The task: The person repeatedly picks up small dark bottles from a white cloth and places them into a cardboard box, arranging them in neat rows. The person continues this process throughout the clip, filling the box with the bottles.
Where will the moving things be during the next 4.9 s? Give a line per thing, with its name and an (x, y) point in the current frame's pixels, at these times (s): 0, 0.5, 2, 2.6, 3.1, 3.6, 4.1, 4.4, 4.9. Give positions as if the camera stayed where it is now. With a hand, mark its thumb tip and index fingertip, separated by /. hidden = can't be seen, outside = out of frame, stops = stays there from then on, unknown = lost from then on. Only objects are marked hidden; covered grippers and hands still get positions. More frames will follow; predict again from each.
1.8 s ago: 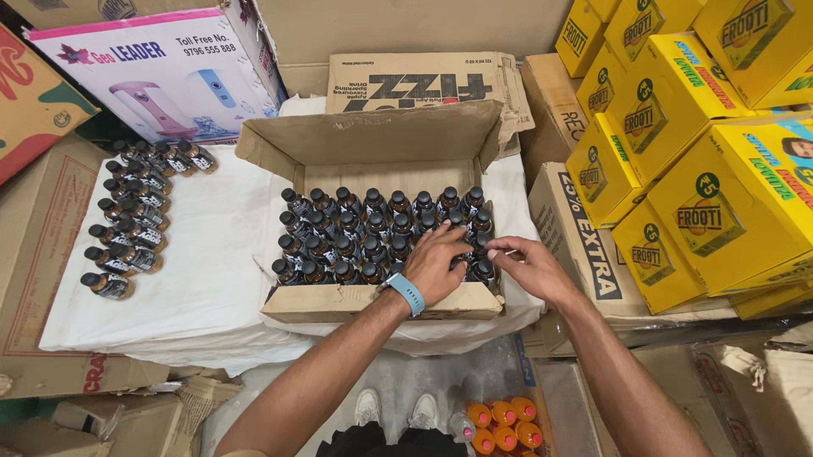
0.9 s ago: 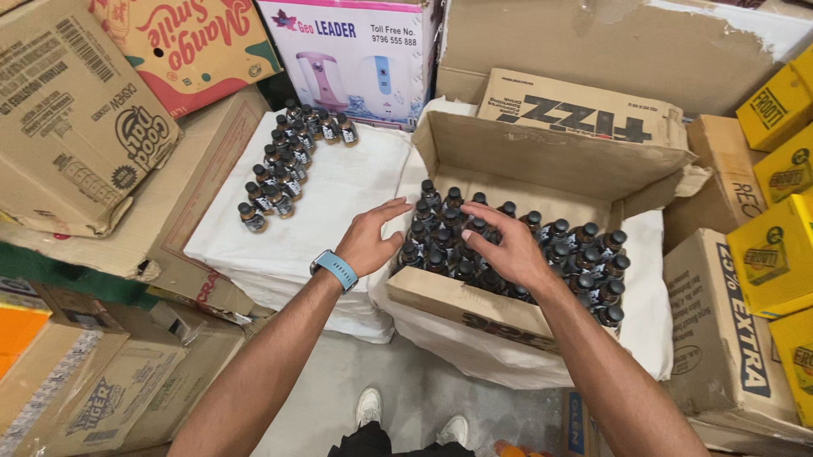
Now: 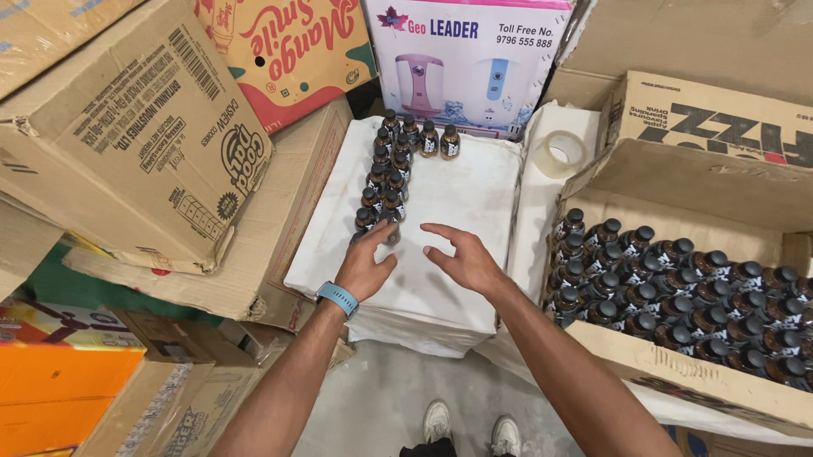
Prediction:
small dark bottle with black cap: (390, 228) (383, 229) (584, 270) (634, 311) (623, 331) (600, 336) (607, 340) hidden hidden
left hand: (392, 255)/(397, 226) (392, 242)/(371, 211) (576, 274)/(589, 251) (596, 342)/(586, 325) (597, 353)/(599, 353) (597, 359)/(605, 359) (596, 358)/(609, 350) (591, 346)/(603, 326) (470, 281)/(473, 246)
right hand: (427, 250)/(421, 226) (386, 227)/(376, 207) (605, 282)/(599, 250) (664, 323)/(655, 288) (645, 346)/(634, 317) (614, 352)/(604, 329) (624, 338)/(609, 329) (632, 302)/(615, 288) (499, 263)/(486, 232)

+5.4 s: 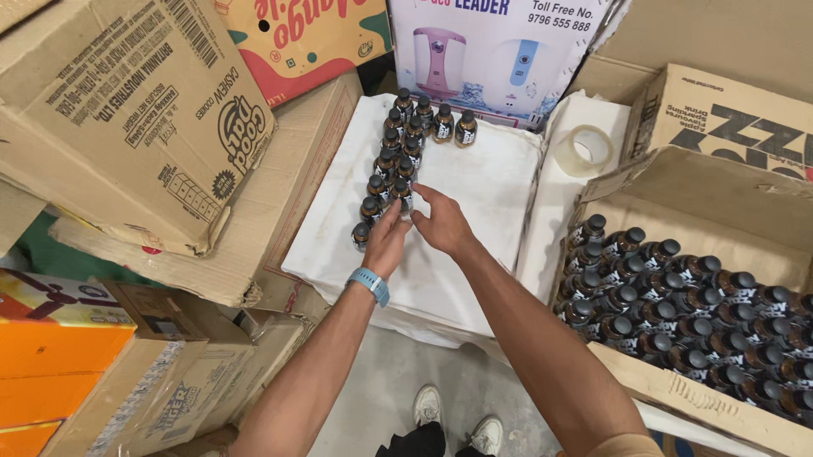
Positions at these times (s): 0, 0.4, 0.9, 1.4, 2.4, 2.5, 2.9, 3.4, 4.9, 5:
small dark bottle with black cap: (401, 197) (403, 194) (408, 218) (488, 228) (700, 348) (701, 352) (699, 362) (658, 373) hidden hidden
left hand: (408, 219)/(398, 198) (411, 186)/(397, 172) (414, 222)/(395, 205) (487, 234)/(490, 214) (690, 383)/(695, 369) (683, 395)/(672, 388) (671, 418)/(678, 420) (671, 435)/(688, 433) (628, 356)/(644, 322) (596, 328)/(605, 288)
right hand: (416, 212)/(413, 185) (403, 201)/(395, 176) (411, 221)/(402, 202) (499, 232)/(494, 207) (755, 383)/(749, 342) (765, 384)/(754, 342) (766, 401)/(755, 360) (708, 408)/(692, 373) (698, 341)/(682, 301) (658, 320)/(646, 279)

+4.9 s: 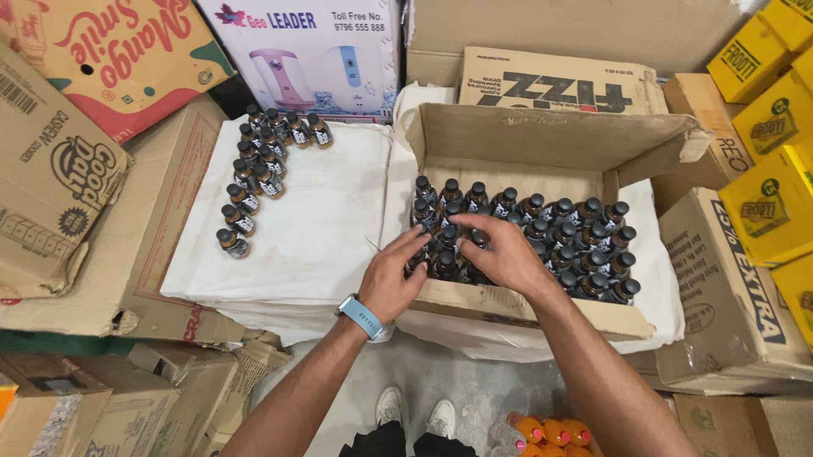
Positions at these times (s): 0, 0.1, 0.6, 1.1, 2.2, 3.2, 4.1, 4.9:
small dark bottle with black cap: (268, 180) (268, 180) (268, 180) (267, 179) (329, 187) (514, 251) (500, 284) (501, 295)
left hand: (423, 267)/(431, 238) (395, 251)/(398, 219) (290, 215)/(271, 185) (240, 155)/(249, 165) (291, 166)/(308, 167) (500, 257)/(504, 240) (489, 322)/(492, 321) (487, 314)/(494, 312)
right hand: (462, 239)/(450, 213) (434, 231)/(423, 203) (305, 196)/(302, 170) (264, 185)/(256, 166) (320, 181)/(315, 161) (526, 254)/(524, 226) (510, 293)/(504, 268) (510, 303)/(502, 294)

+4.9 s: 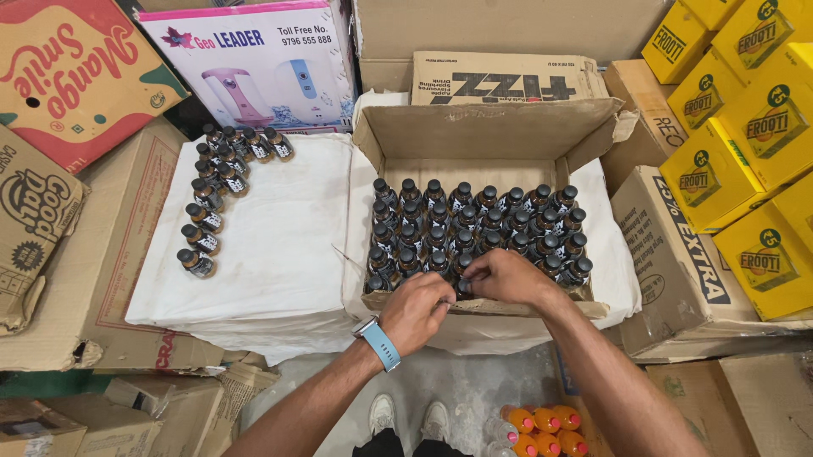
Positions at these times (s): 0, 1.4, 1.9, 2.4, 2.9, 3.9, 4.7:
small dark bottle with black cap: (232, 179) (232, 179) (232, 181) (247, 192) (290, 195) (491, 251) (494, 284)
left hand: (445, 305)/(451, 302) (239, 210)/(223, 185) (189, 159)/(202, 169) (191, 158)/(220, 172) (260, 179)/(266, 166) (487, 248)/(484, 240) (484, 321)/(485, 324)
right hand: (468, 293)/(460, 285) (246, 193)/(248, 165) (213, 184)/(206, 160) (232, 185)/(221, 175) (265, 176)/(261, 158) (505, 248)/(497, 220) (510, 287)/(497, 267)

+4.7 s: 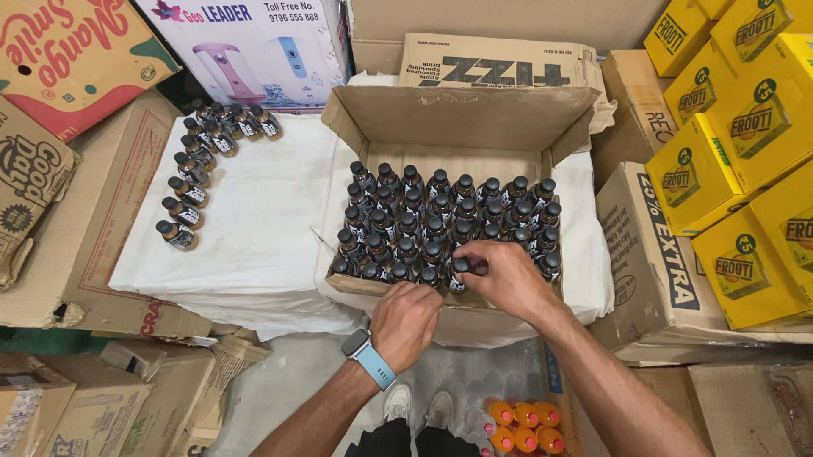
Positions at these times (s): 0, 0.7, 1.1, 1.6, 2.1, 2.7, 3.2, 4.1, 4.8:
small dark bottle with black cap: (222, 141) (222, 141) (222, 141) (222, 141) (222, 141) (222, 141) (222, 141) (241, 154) (301, 152)
left hand: (437, 309)/(438, 312) (437, 302)/(445, 299) (436, 301)/(444, 295) (438, 297)/(447, 283) (378, 259)/(375, 216) (227, 187)/(213, 155) (200, 134)/(199, 132) (228, 159)/(227, 145) (296, 156)/(294, 130)
right hand: (463, 277)/(454, 255) (454, 293)/(450, 282) (452, 286)/(446, 281) (462, 268)/(456, 265) (395, 237)/(392, 197) (236, 177)/(243, 147) (213, 146)/(217, 126) (231, 151)/(221, 140) (281, 137)/(278, 118)

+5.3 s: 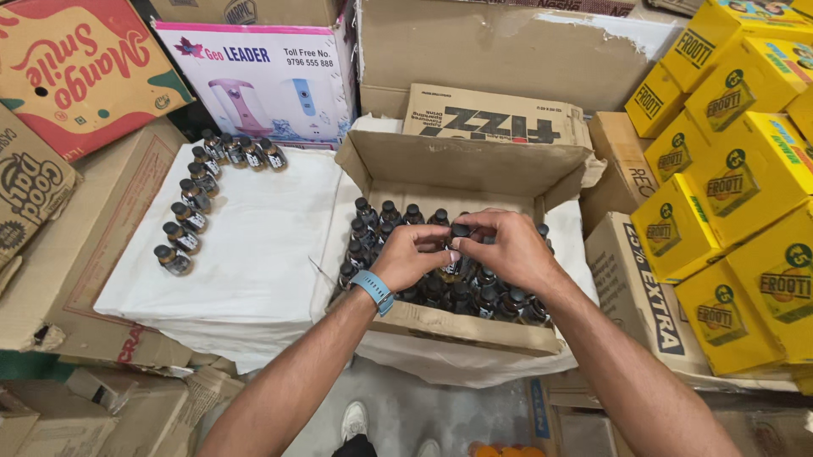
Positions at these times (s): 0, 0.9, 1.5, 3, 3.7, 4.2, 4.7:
small dark bottle with black cap: (455, 250) (499, 316) (489, 331) hidden hidden hidden hidden
left hand: (459, 255)/(454, 228) (462, 350)/(467, 350) (463, 350)/(470, 351) (432, 307)/(439, 274) (263, 215)/(258, 181) (225, 138)/(250, 151) (233, 151)/(259, 157)
right hand: (462, 246)/(457, 222) (507, 315)/(497, 294) (497, 339)/(486, 323) (450, 269)/(444, 250) (288, 204)/(283, 180) (273, 174)/(274, 152) (277, 169)/(270, 157)

